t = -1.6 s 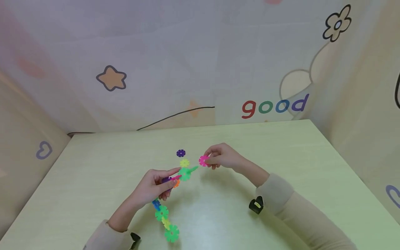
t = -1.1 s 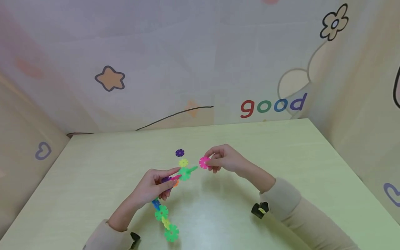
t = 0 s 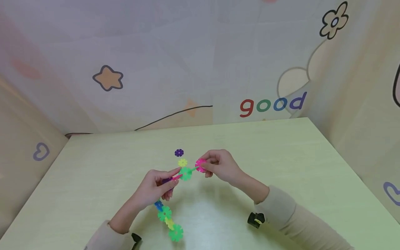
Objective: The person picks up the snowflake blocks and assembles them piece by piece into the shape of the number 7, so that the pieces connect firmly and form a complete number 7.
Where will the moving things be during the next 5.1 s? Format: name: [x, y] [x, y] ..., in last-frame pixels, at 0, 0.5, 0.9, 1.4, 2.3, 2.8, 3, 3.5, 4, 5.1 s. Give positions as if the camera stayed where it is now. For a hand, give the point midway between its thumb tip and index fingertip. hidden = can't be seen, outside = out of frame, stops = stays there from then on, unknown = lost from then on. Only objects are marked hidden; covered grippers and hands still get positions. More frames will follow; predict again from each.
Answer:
multicolored snowflake block chain: [167, 182] [165, 179] [157, 177] [145, 173] [134, 169] [134, 169] [134, 169] [138, 170] [143, 174] [155, 180]
pink snowflake block: [201, 165] [198, 162] [191, 160] [176, 153] [164, 146] [164, 147] [164, 147] [169, 149] [175, 154] [189, 163]
orange snowflake block: [173, 183] [173, 183] [173, 183] [173, 183] [173, 183] [172, 183] [173, 184] [179, 186] [184, 183] [206, 166]
left hand: [184, 173] [181, 171] [175, 169] [162, 163] [152, 159] [151, 159] [152, 159] [156, 160] [161, 164] [172, 171]
right hand: [201, 162] [200, 158] [202, 157] [193, 167] [176, 175] [176, 179] [178, 181] [183, 181] [189, 178] [209, 163]

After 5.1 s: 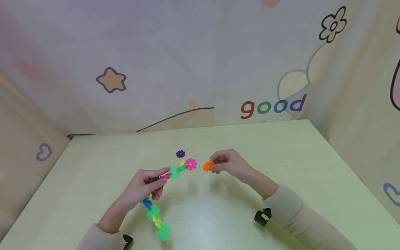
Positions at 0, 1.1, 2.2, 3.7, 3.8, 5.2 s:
multicolored snowflake block chain: [157, 180] [164, 185] [178, 196] [164, 204] [162, 204] [157, 203]
pink snowflake block: [191, 164] [198, 172] [204, 175] [188, 177] [185, 176] [178, 175]
orange snowflake block: [208, 166] [208, 166] [213, 169] [194, 170] [191, 168] [184, 167]
left hand: [174, 172] [181, 177] [199, 181] [192, 181] [189, 180] [183, 180]
right hand: [210, 163] [209, 165] [214, 168] [201, 162] [199, 158] [186, 151]

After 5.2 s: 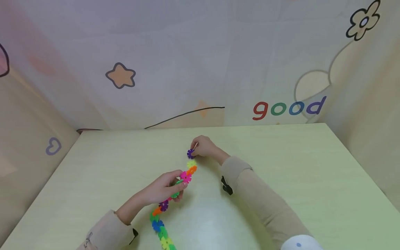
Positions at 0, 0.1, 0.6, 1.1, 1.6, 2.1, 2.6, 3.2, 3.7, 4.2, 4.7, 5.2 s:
pink snowflake block: [186, 177] [186, 178] [188, 178] [187, 178] [188, 179] [188, 179] [189, 180] [189, 184] [188, 186] [184, 182] [180, 178] [179, 176]
orange snowflake block: [192, 170] [192, 171] [194, 171] [194, 171] [195, 172] [195, 172] [195, 174] [195, 175] [194, 174] [188, 171] [183, 168] [180, 166]
purple snowflake block: [191, 153] [191, 154] [197, 157] [204, 157] [205, 161] [202, 164] [201, 167] [200, 169] [198, 168] [192, 164] [186, 160] [184, 158]
left hand: [190, 182] [190, 182] [192, 183] [192, 183] [193, 183] [193, 183] [197, 179] [199, 176] [198, 176] [192, 173] [187, 169] [185, 167]
right hand: [194, 151] [194, 151] [198, 153] [206, 152] [207, 157] [205, 160] [204, 163] [203, 165] [205, 158] [205, 154] [199, 158] [195, 162]

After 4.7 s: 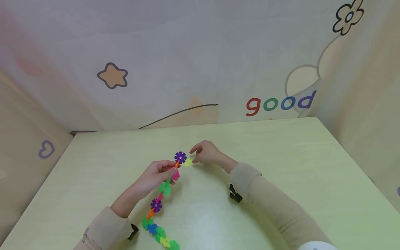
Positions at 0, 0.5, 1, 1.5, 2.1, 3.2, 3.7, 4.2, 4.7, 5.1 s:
multicolored snowflake block chain: [156, 205] [155, 204] [156, 204] [157, 205] [159, 206] [160, 207] [160, 208] [160, 207] [163, 206] [166, 206]
pink snowflake block: [176, 176] [174, 174] [174, 175] [178, 178] [184, 181] [186, 185] [186, 188] [186, 186] [189, 184] [195, 187]
orange snowflake block: [177, 165] [175, 163] [176, 164] [181, 168] [188, 172] [189, 176] [190, 176] [190, 174] [195, 177] [200, 181]
purple snowflake block: [181, 158] [178, 156] [179, 156] [185, 160] [192, 165] [197, 171] [197, 172] [197, 171] [202, 171] [208, 176]
yellow snowflake block: [188, 161] [188, 162] [191, 163] [196, 159] [205, 158] [204, 164] [204, 166] [203, 164] [207, 164] [213, 170]
left hand: [182, 166] [180, 164] [181, 165] [185, 168] [191, 172] [199, 172] [202, 172] [201, 171] [194, 166] [176, 176]
right hand: [194, 155] [190, 159] [194, 159] [199, 155] [208, 154] [207, 161] [207, 163] [206, 163] [210, 163] [216, 167]

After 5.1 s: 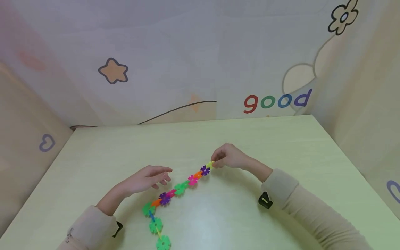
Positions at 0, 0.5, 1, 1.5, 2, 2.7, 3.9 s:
multicolored snowflake block chain: [164, 199] [166, 198] [169, 196] [182, 180] [195, 171] [201, 167] [209, 166]
pink snowflake block: [193, 181] [195, 182] [198, 182] [213, 179] [222, 183] [224, 186] [221, 193]
orange snowflake block: [198, 175] [201, 177] [205, 178] [220, 177] [230, 185] [231, 190] [226, 200]
purple snowflake block: [205, 170] [207, 174] [211, 175] [227, 176] [238, 189] [238, 196] [230, 208]
yellow snowflake block: [210, 165] [213, 169] [216, 169] [234, 173] [245, 190] [246, 202] [235, 218]
left hand: [174, 170] [161, 190] [161, 194] [172, 171] [185, 156] [181, 157] [186, 161]
right hand: [213, 162] [217, 166] [218, 167] [234, 172] [245, 187] [238, 179] [223, 186]

